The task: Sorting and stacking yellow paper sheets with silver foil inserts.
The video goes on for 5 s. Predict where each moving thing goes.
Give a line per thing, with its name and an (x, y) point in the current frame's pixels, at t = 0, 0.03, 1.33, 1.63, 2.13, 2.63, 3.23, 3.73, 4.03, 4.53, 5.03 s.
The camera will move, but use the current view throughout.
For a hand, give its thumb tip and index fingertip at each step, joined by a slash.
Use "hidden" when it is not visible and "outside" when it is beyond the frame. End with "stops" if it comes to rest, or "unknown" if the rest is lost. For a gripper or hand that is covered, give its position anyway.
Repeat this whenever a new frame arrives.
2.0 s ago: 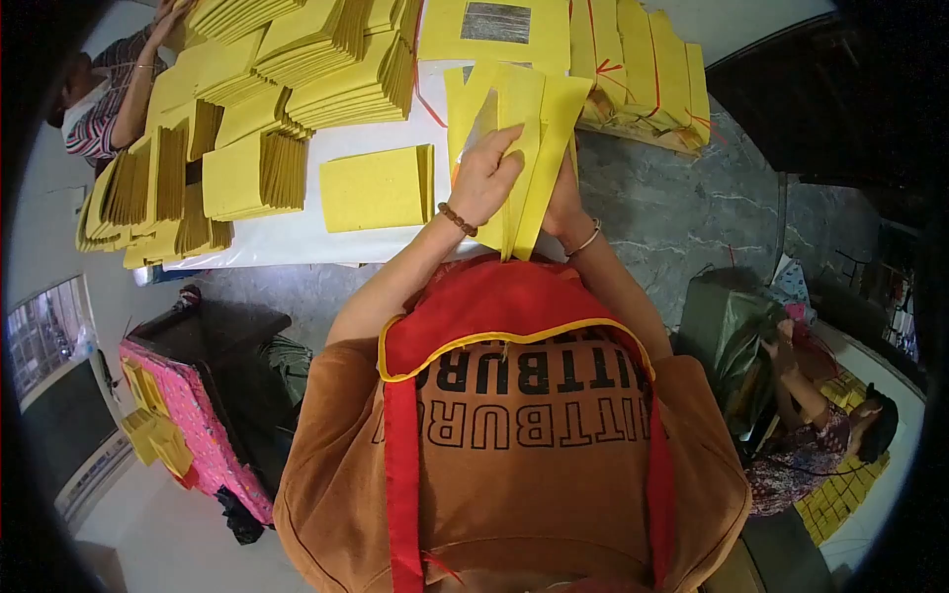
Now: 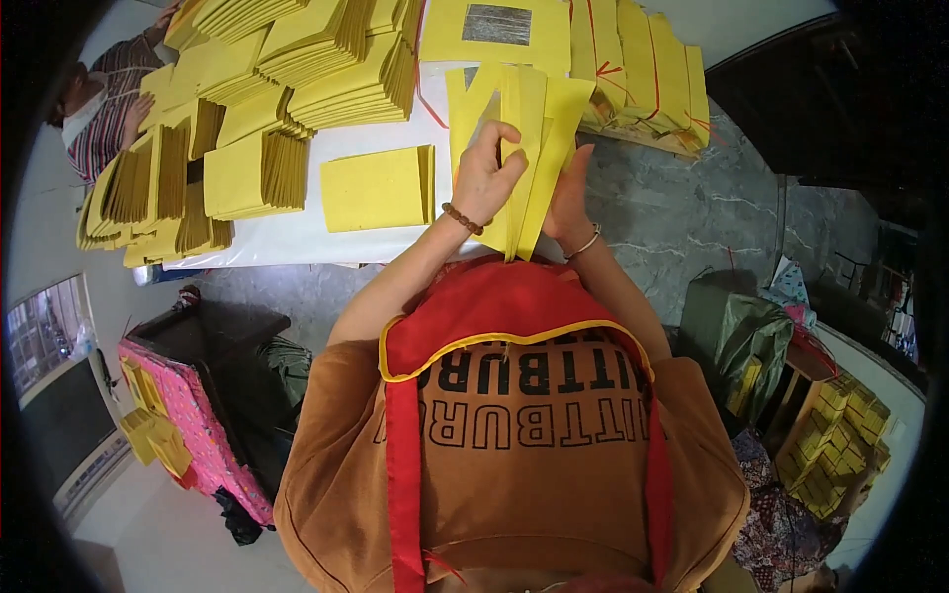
yellow foil sheets with orange stripe: (519, 145) (519, 145) (316, 130) (325, 134) (326, 137) (366, 137) (513, 132) (531, 133) (521, 132) (511, 134) (527, 143)
yellow sheet with silver foil: hidden hidden (509, 142) (585, 80) (521, 136) (518, 136) hidden hidden hidden hidden hidden
left hand: (520, 160)/(516, 151) (519, 156)/(517, 146) (284, 135)/(259, 81) (297, 133)/(277, 81) (304, 138)/(288, 86) (351, 138)/(342, 80) (535, 143)/(506, 75) (467, 115)/(431, 64) (477, 149)/(468, 103) (462, 160)/(451, 113) (476, 164)/(475, 117)
right hand: (590, 141)/(532, 122) (590, 142)/(533, 122) (551, 140)/(541, 120) (615, 101)/(607, 80) (562, 140)/(560, 107) (558, 137)/(585, 91) (577, 143)/(531, 119) (583, 160)/(550, 135) (578, 161)/(543, 133) (555, 154)/(549, 121) (569, 163)/(558, 143)

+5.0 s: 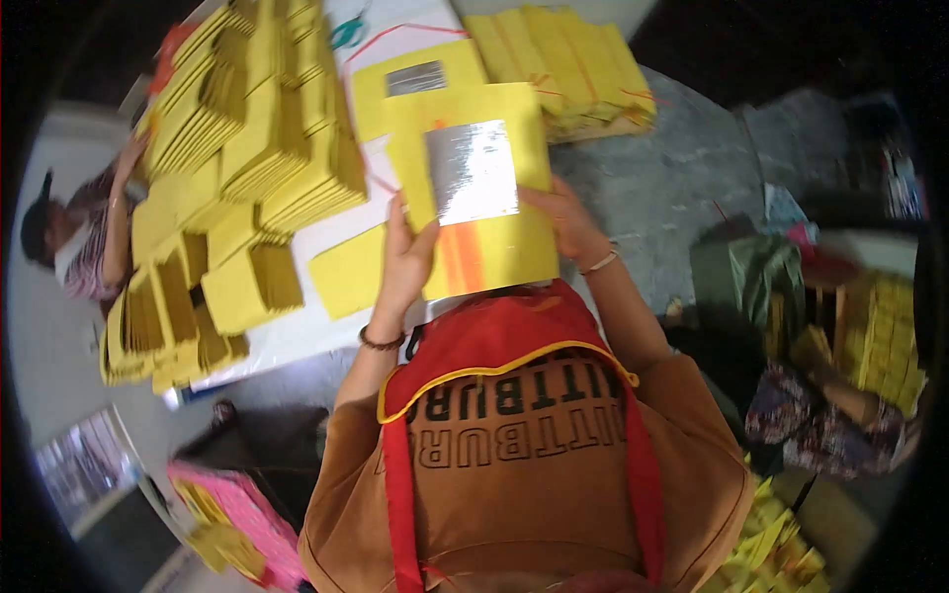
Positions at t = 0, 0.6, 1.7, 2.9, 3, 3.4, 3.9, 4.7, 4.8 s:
yellow foil sheets with orange stripe: (473, 187) (459, 171) (451, 143) (476, 204) (476, 205) stops
left hand: (436, 222)/(420, 181) (426, 215)/(409, 184) (418, 192)/(419, 184) (437, 250)/(456, 227) (440, 253)/(456, 230) (439, 252)/(451, 229) (432, 217)/(431, 213) (461, 204)/(468, 163) (489, 205)/(492, 166)
right hand: (516, 191)/(501, 176) (515, 194)/(502, 175) (504, 157)/(491, 148) (533, 182)/(516, 170) (538, 179)/(522, 164) (531, 222)/(516, 207) (518, 197)/(511, 185) (515, 189)/(523, 165) (515, 189)/(523, 164)

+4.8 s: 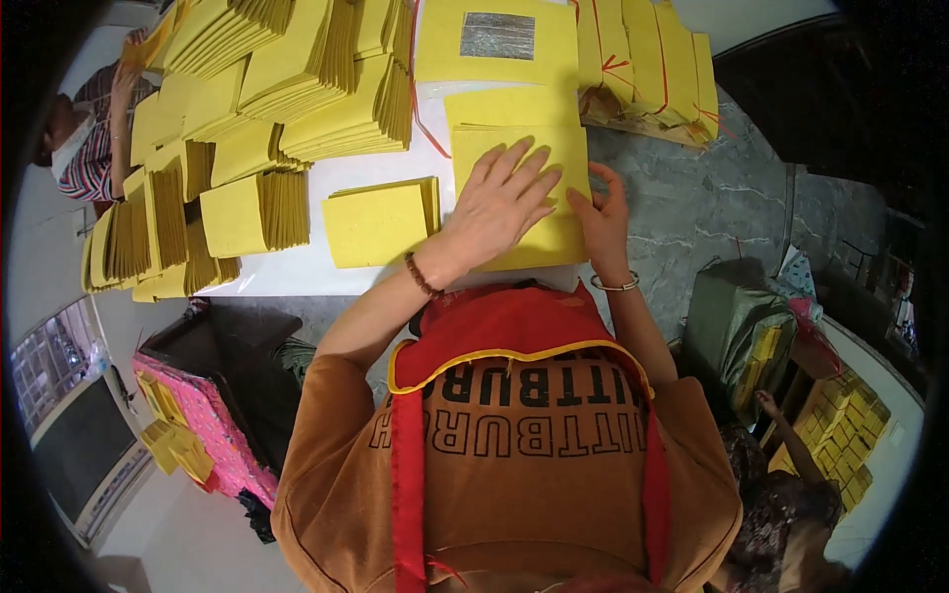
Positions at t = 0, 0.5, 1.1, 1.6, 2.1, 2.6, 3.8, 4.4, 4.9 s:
yellow foil sheets with orange stripe: (519, 193) (520, 191) (521, 196) (522, 197) (396, 178) (379, 227) (369, 214) (369, 196) (367, 190)
small stack of folded yellow paper: (380, 222) (380, 222) (380, 222) (380, 222) (380, 222) (380, 222) (373, 219) (370, 201) (369, 196)
left hand: (542, 204)/(561, 166) (537, 207)/(551, 164) (538, 213)/(527, 156) (530, 206)/(543, 170) (414, 203)/(415, 157) (396, 254)/(399, 217) (353, 237)/(298, 198) (349, 215)/(327, 194) (342, 213)/(322, 212)
right hand: (572, 191)/(588, 166) (509, 230)/(513, 178) (512, 205)/(512, 162) (570, 188)/(597, 121) (661, 172)/(655, 129) (425, 260)/(427, 229) (414, 205)/(415, 155) (407, 195)/(414, 153) (402, 200)/(415, 163)

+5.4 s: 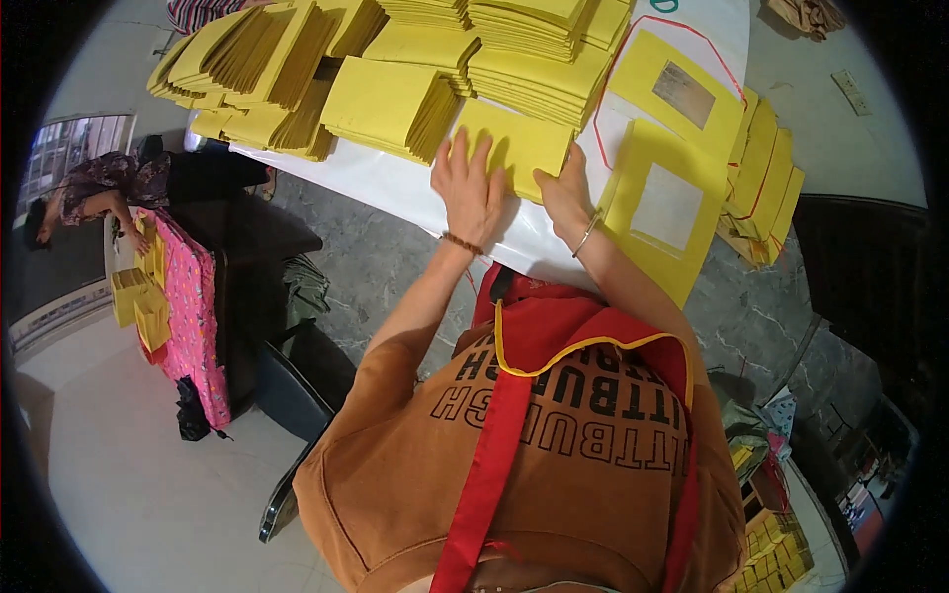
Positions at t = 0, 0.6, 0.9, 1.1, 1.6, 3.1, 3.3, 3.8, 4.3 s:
left hand: (501, 170)/(480, 138) (538, 158)/(537, 130) (615, 219)/(609, 180) (612, 222)/(607, 181) (637, 216)/(631, 223) (635, 211)/(628, 208) (638, 215)/(628, 216) (643, 219)/(628, 206) (648, 215)/(652, 185)
right hand: (537, 171)/(564, 139) (724, 237)/(729, 218) (691, 260)/(699, 246) (693, 261)/(707, 244) (639, 267)/(645, 242) (647, 276)/(653, 251) (676, 269)/(680, 249) (678, 272)/(692, 249) (663, 275)/(675, 248)

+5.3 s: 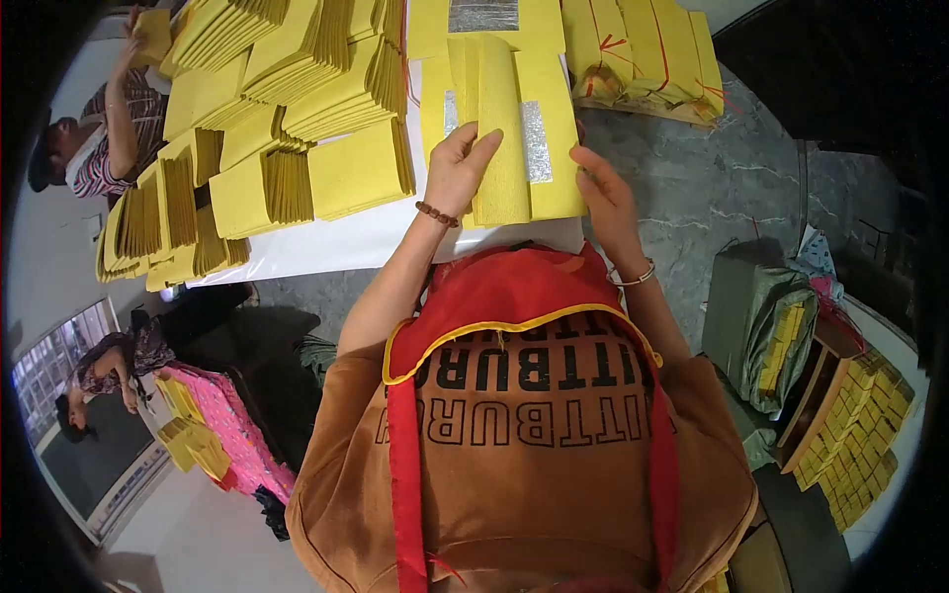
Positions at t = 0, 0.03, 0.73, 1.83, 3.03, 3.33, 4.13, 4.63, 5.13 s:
bunch of yellow sheets with silver foil: (497, 133) (497, 133) (498, 133) (479, 137) (506, 129) (529, 125) (537, 130) (532, 130) (529, 131)
left hand: (498, 137)/(496, 146) (497, 137)/(495, 146) (490, 133)/(474, 105) (460, 149)/(474, 123) (517, 130)/(482, 93) (532, 134)/(501, 99) (527, 139)/(505, 99) (529, 133)/(525, 107) (538, 133)/(525, 109)
right hand: (579, 177)/(576, 153) (577, 179)/(574, 154) (513, 214)/(517, 169) (563, 195)/(569, 154) (550, 114)/(536, 99) (547, 114)/(522, 100) (576, 122)/(537, 116) (558, 127)/(531, 109) (553, 130)/(535, 108)

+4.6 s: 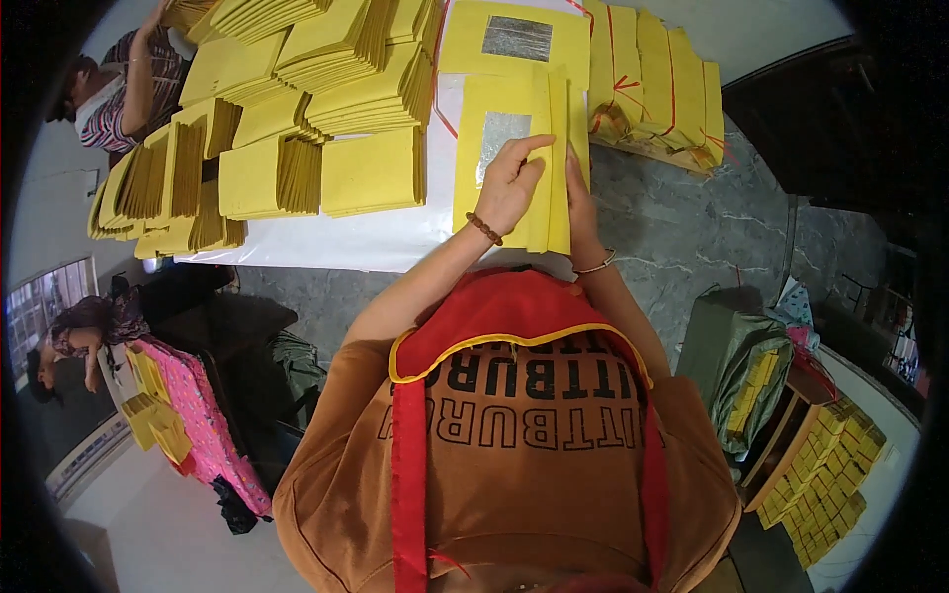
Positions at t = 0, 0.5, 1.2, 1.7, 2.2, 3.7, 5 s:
left hand: (546, 162)/(546, 137) (555, 164)/(545, 138) (557, 163)/(546, 139) (552, 165)/(545, 140) (551, 162)/(541, 135) (529, 165)/(525, 146) (538, 159)/(534, 153)

